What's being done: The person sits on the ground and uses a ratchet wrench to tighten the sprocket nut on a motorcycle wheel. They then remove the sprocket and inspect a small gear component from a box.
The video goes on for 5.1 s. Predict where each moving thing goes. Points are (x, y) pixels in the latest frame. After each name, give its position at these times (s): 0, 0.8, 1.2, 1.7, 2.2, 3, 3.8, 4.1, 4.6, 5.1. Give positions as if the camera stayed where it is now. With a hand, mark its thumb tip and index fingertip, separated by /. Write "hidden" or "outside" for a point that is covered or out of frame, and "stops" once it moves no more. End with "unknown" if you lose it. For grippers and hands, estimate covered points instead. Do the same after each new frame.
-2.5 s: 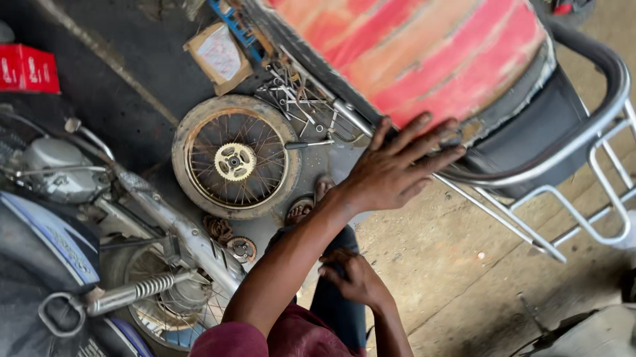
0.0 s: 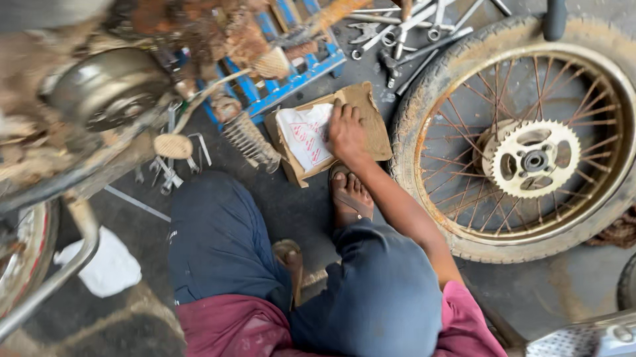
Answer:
white packet with red print: (307, 134) (319, 160) (325, 150) (322, 156) (313, 157) (331, 154) (309, 133) stops
small gold sprocket: hidden hidden hidden (315, 138) (311, 146) (365, 148) (335, 153) (342, 157) (341, 173) (342, 180)
right hand: (328, 136)/(337, 93) (330, 156)/(342, 146) (349, 168)/(345, 149) (344, 159)/(323, 136) (320, 153)/(318, 144) (367, 152)/(373, 146) (343, 169)/(342, 162) (351, 166)/(357, 159) (350, 182)/(351, 178) (349, 183)/(345, 181)

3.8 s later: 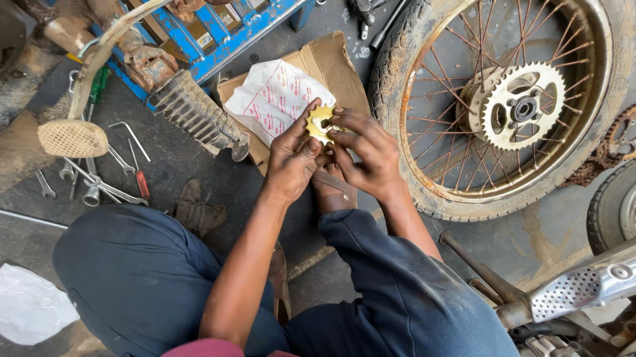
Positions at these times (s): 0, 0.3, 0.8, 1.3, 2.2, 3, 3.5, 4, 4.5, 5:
small gold sprocket: (322, 123) (330, 128) (328, 148) (328, 157) (314, 159) (305, 162) (322, 152) (313, 145) (299, 151) (315, 155)
long T-handle socket wrench: (45, 222) (45, 222) (45, 222) (45, 222) (45, 222) (45, 222) (45, 222) (45, 222) (45, 222) (74, 206)
left hand: (319, 141)/(319, 104) (324, 148)/(323, 109) (331, 165)/(332, 129) (330, 173)/(332, 134) (317, 174)/(316, 146) (307, 181)/(305, 144) (321, 172)/(318, 136) (316, 165)/(305, 131) (283, 164)/(268, 146) (139, 207)/(131, 212)
right hand: (336, 143)/(337, 133) (343, 137)/(349, 128) (339, 157)/(339, 153) (335, 160)/(329, 158) (325, 169)/(321, 166) (317, 165)/(313, 164) (333, 152)/(329, 151) (323, 144)/(320, 138) (314, 126)/(298, 139) (319, 136)/(312, 142)

